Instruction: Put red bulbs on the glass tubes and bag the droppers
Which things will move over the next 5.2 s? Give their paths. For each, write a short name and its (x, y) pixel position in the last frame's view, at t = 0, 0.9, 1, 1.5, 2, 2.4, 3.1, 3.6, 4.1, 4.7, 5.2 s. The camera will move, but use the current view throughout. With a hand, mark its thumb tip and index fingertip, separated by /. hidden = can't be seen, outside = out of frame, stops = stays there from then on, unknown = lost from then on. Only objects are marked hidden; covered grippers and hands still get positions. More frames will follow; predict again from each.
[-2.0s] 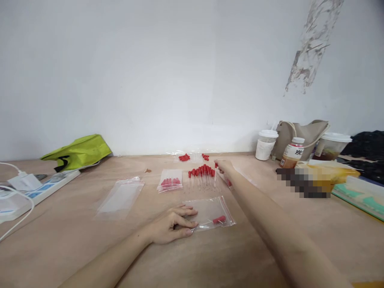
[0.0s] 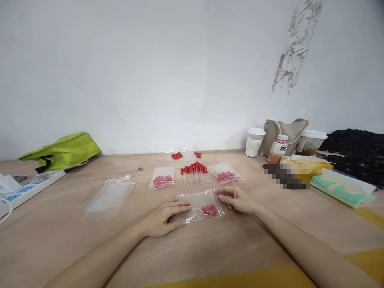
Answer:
glass dropper with red bulb: hidden hidden (212, 172) (230, 189) (211, 202) (207, 203) hidden hidden hidden hidden hidden
glass dropper with red bulb: hidden hidden hidden hidden hidden hidden hidden (215, 170) (224, 188) (209, 198) (202, 202)
left hand: (185, 223)/(194, 208) (181, 220)/(190, 210) (181, 219)/(190, 209) (181, 220)/(191, 208) (182, 220)/(191, 203) (182, 220)/(191, 204) (182, 219)/(192, 207) (182, 220)/(191, 208) (183, 220)/(191, 210) (183, 220)/(190, 201) (183, 220)/(191, 205)

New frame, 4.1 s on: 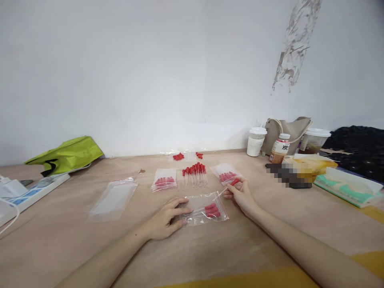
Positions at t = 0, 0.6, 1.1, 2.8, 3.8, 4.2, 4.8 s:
glass dropper with red bulb: (226, 189) (211, 199) (204, 203) hidden hidden hidden hidden
glass dropper with red bulb: hidden hidden hidden (209, 176) (235, 185) (223, 193) (210, 199)
left hand: (186, 222)/(193, 211) (185, 222)/(192, 203) (186, 222)/(193, 207) (186, 222)/(190, 212) (186, 222)/(192, 201) stops
right hand: (226, 183)/(235, 179) (220, 199)/(220, 194) (221, 195)/(217, 196) (209, 173)/(212, 169) (233, 180)/(241, 178) (226, 187)/(230, 187) (218, 193)/(214, 191)

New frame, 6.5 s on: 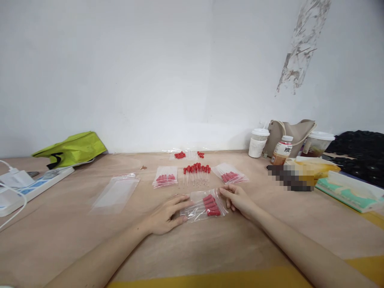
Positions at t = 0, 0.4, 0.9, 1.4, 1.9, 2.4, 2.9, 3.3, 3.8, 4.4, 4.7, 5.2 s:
clear zip bag: (203, 205) (206, 204) (207, 177) (166, 176) stops
clear zip bag: hidden hidden hidden (120, 189) (181, 211) (198, 211) (199, 210) (200, 209) (201, 208) (202, 208) stops
glass dropper with red bulb: hidden hidden hidden hidden hidden (212, 175) (217, 173) (231, 187) (232, 189) (231, 190) (218, 197) (212, 200)
left hand: (186, 218)/(195, 203) (186, 218)/(198, 209) (161, 186)/(161, 180) (137, 196)/(130, 206) (182, 233)/(184, 213) (190, 219)/(196, 210) (187, 220)/(193, 207) (187, 221)/(193, 206) (186, 220)/(194, 205) (187, 221)/(194, 205) (186, 220)/(193, 202) (187, 220)/(195, 202)
right hand: (219, 189)/(219, 191) (214, 198)/(220, 202) (220, 176)/(222, 175) (168, 176)/(171, 176) (214, 181)/(214, 182) (210, 176)/(210, 174) (215, 174)/(216, 171) (227, 184)/(238, 172) (231, 182)/(237, 176) (230, 183)/(235, 177) (226, 187)/(227, 186) (219, 201)/(215, 199)

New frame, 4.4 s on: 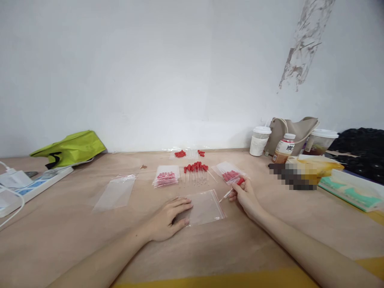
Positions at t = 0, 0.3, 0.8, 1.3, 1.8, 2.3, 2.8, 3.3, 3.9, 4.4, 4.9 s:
glass dropper with red bulb: (232, 190) (219, 197) (214, 200) (207, 207) (205, 207) (206, 208) (207, 207) (207, 212) hidden hidden hidden
glass dropper with red bulb: hidden hidden hidden hidden hidden (212, 173) (233, 187) (226, 193) (208, 205) hidden hidden
left hand: (188, 221)/(195, 205) (187, 220)/(194, 202) (188, 220)/(196, 202) (187, 221)/(195, 207) (187, 217)/(192, 214) (186, 217)/(194, 211) (186, 216)/(194, 211) (186, 216)/(194, 206) (185, 216)/(193, 203) (186, 216)/(193, 210) (185, 216)/(194, 210)
right hand: (231, 182)/(236, 176) (227, 187)/(228, 185) (220, 200)/(216, 198) (217, 207)/(211, 205) (222, 184)/(222, 183) (208, 172)/(211, 163) (230, 183)/(238, 175) (229, 187)/(232, 186) (219, 201)/(220, 198) (221, 184)/(223, 184) (203, 169)/(205, 160)

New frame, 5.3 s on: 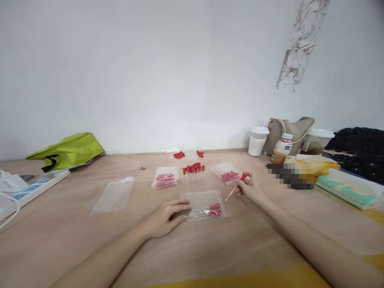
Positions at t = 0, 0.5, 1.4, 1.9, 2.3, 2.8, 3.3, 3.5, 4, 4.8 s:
glass dropper with red bulb: (236, 186) (239, 184) (210, 201) (205, 205) hidden hidden hidden hidden hidden hidden
glass dropper with red bulb: hidden hidden hidden hidden hidden (204, 173) (226, 172) (235, 183) (226, 190) (205, 201)
right hand: (234, 179)/(242, 173) (236, 178)/(247, 176) (220, 200)/(221, 195) (217, 204)/(216, 202) (219, 199)/(221, 197) (205, 169)/(207, 166) (225, 170)/(228, 158) (233, 179)/(241, 171) (227, 186)/(232, 181) (215, 195)/(216, 196)

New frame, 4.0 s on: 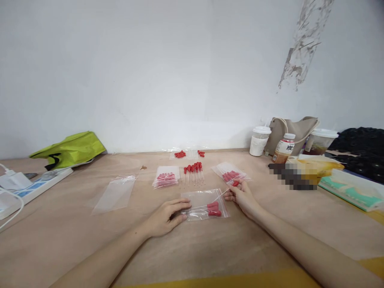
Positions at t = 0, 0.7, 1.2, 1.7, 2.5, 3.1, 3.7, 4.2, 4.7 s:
glass dropper with red bulb: (227, 190) (206, 200) hidden hidden hidden hidden hidden hidden hidden
glass dropper with red bulb: hidden hidden hidden hidden (237, 183) (226, 186) (211, 195) (203, 197) hidden
right hand: (228, 186)/(233, 181) (216, 194)/(217, 196) (210, 176)/(210, 174) unknown

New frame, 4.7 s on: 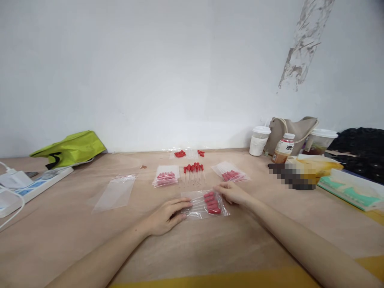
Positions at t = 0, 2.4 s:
clear zip bag: (205, 204) (166, 174)
left hand: (186, 216)/(195, 205) (190, 226)/(199, 213)
right hand: (214, 188)/(215, 191) (209, 168)/(212, 158)

